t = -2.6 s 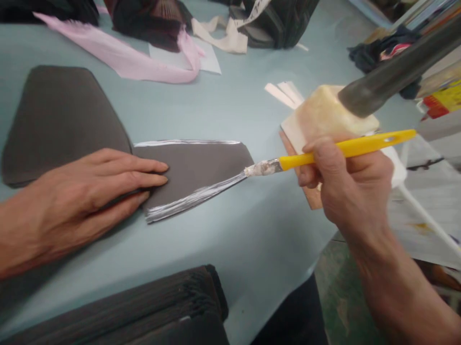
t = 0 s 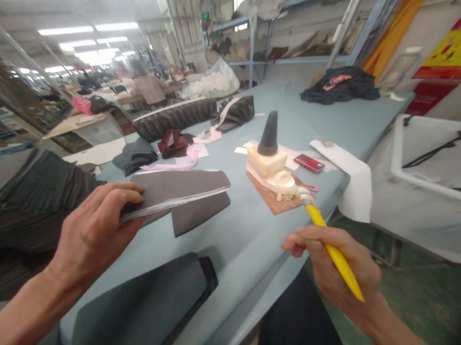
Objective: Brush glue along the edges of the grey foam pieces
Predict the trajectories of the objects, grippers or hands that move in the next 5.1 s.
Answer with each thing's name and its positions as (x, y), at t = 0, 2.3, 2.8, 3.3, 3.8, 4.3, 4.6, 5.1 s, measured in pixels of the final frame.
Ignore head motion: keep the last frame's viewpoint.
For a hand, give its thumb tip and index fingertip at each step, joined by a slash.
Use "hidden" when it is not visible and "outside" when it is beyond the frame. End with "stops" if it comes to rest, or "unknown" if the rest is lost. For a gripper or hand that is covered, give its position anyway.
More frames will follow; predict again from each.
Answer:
yellow-handled glue brush: (328, 241) hidden (189, 296) (198, 289) (210, 287) (209, 287) (214, 285) (218, 289)
tapered grey foam piece: (176, 190) hidden outside outside (121, 333) (127, 328) (125, 329) (129, 331)

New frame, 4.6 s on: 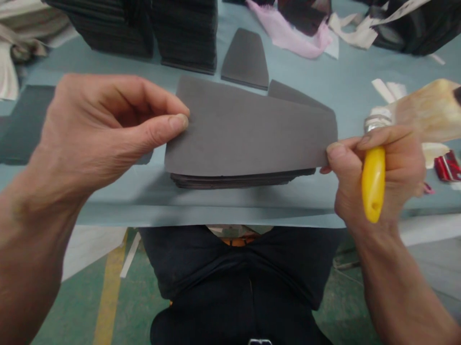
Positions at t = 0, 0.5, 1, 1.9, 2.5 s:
yellow-handled glue brush: (375, 163) (363, 171) (359, 169) (354, 167) (351, 167)
tapered grey foam piece: (250, 129) (248, 135) (247, 137) (254, 143) (252, 141)
right hand: (325, 152)/(360, 150) (314, 157)/(345, 157) (318, 154)/(340, 157) (305, 158)/(337, 161) (307, 158)/(335, 160)

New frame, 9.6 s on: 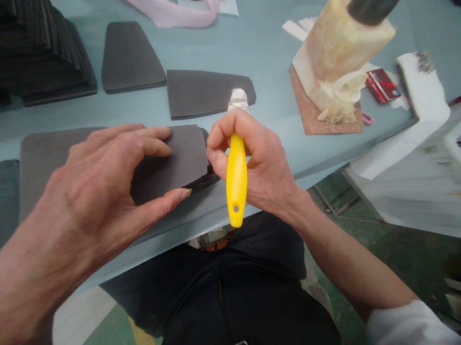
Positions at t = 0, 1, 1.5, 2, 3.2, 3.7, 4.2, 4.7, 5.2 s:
yellow-handled glue brush: (237, 156) (240, 155) (231, 153) (234, 146) (210, 160) (213, 149) (199, 148) (190, 150) (184, 146)
tapered grey foam piece: (119, 177) (119, 177) (114, 174) (103, 175) (126, 177) (109, 184) (102, 184) (128, 181) (124, 180)
left hand: (185, 192)/(164, 157) (180, 192)/(183, 168) (181, 190)/(185, 166) (177, 189)/(183, 170) (177, 196)/(160, 168) outside/(11, 158) outside/(17, 159) unknown
right hand: (212, 154)/(216, 154) (203, 156)/(218, 152) (191, 170)/(209, 152) (200, 166)/(206, 154) (186, 166)/(188, 166) (180, 150)/(204, 138) (169, 149)/(195, 136) (158, 157)/(183, 136) (150, 152)/(181, 131)

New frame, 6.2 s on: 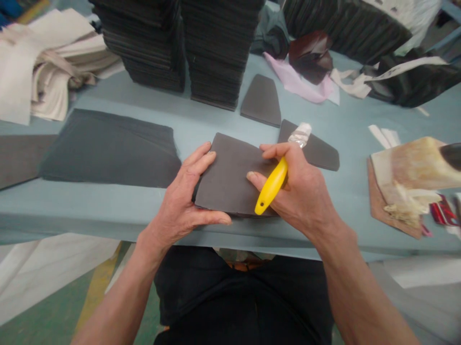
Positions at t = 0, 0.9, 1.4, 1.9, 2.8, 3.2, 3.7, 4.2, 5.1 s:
yellow-handled glue brush: (282, 169) (280, 169) (280, 168) (280, 168) (277, 177) (258, 180) (240, 176) (242, 190) (247, 178)
left hand: (232, 226)/(216, 154) (217, 212)/(220, 186) (215, 208)/(212, 199) (218, 208)/(212, 195) (211, 204)/(213, 204) (208, 202)/(212, 203) (208, 200)/(211, 202) (210, 200)/(211, 201) (208, 211)/(211, 202)
right hand: (250, 177)/(263, 159) (247, 178)/(260, 161) (245, 179)/(260, 160) (247, 179)/(259, 160) (247, 182)/(249, 180) (229, 186)/(235, 175) (218, 179)/(217, 172) (221, 181)/(217, 187) (225, 177)/(220, 173)

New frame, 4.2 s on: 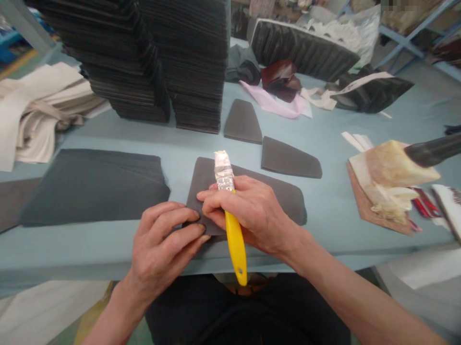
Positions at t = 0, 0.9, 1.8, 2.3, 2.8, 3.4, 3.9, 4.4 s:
yellow-handled glue brush: (230, 214) (233, 202) (267, 180) (241, 179) (250, 184) (263, 190) (259, 182) (263, 181)
left hand: (201, 227)/(201, 230) (200, 239)/(201, 231) (229, 197)/(211, 198) (235, 191)/(239, 186) (241, 198)/(231, 163) (247, 202)/(230, 164) (233, 182)/(216, 149) unknown
right hand: (209, 208)/(206, 214) (212, 204)/(207, 200) (242, 164)/(237, 162) (231, 170)/(219, 157) (252, 178)/(238, 172) (258, 186)/(248, 177) (257, 185)/(246, 174) (260, 185)/(248, 172)

